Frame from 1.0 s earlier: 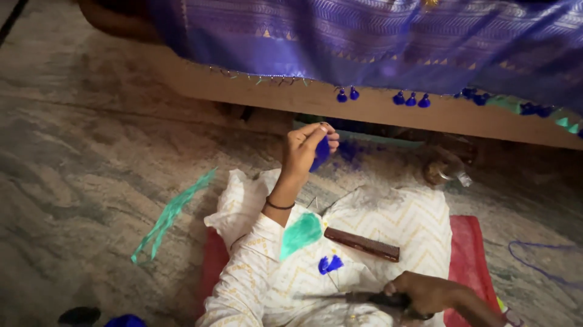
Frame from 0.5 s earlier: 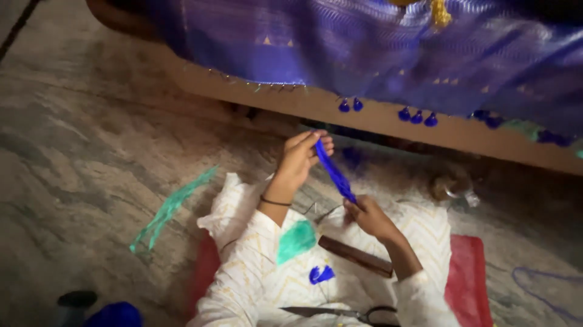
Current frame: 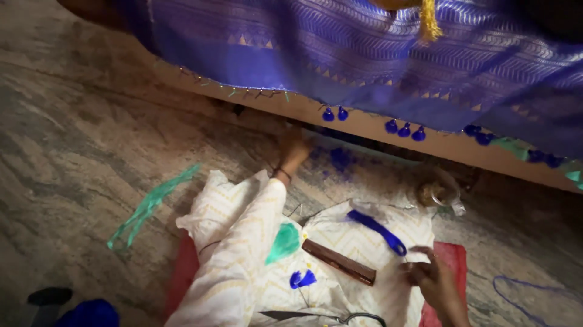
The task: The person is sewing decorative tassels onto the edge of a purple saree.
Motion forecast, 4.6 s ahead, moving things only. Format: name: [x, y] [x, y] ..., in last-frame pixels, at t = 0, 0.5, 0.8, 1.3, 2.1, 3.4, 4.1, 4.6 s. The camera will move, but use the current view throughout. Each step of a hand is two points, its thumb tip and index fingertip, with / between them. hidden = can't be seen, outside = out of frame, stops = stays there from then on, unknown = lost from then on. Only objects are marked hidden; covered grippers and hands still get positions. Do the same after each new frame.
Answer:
blue silk thread bundle: [378, 231] [378, 231] [378, 231] [378, 231] hidden hidden [355, 182] [347, 172]
sewing needle: hidden hidden hidden [395, 196] [354, 123] [374, 129] [370, 130] hidden
left hand: [320, 137]/[317, 133] [337, 110]/[341, 104] [340, 104]/[343, 101] [335, 97]/[339, 93] [336, 113]/[339, 111] [340, 113]/[340, 109] [336, 114]/[338, 110] [338, 118]/[335, 116]
right hand: [411, 265]/[413, 250] [391, 211]/[386, 206] [387, 200]/[385, 193] [382, 195]/[380, 190] [354, 122]/[354, 114] [361, 118]/[356, 117] [356, 115]/[353, 114] [350, 118]/[349, 115]

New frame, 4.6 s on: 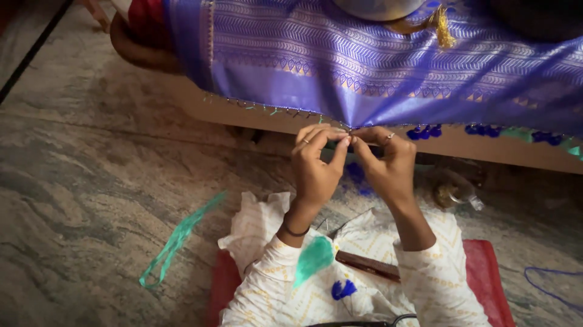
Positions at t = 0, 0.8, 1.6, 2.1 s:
blue silk thread bundle: [372, 187] [363, 171] [356, 171] [359, 143]
left hand: [347, 138]/[343, 137] [362, 151]/[370, 129] [356, 142]/[372, 135] [358, 125]/[372, 125]
right hand: [356, 136]/[355, 134] [378, 141]/[378, 139] [380, 120]/[379, 120] [378, 104]/[375, 102]

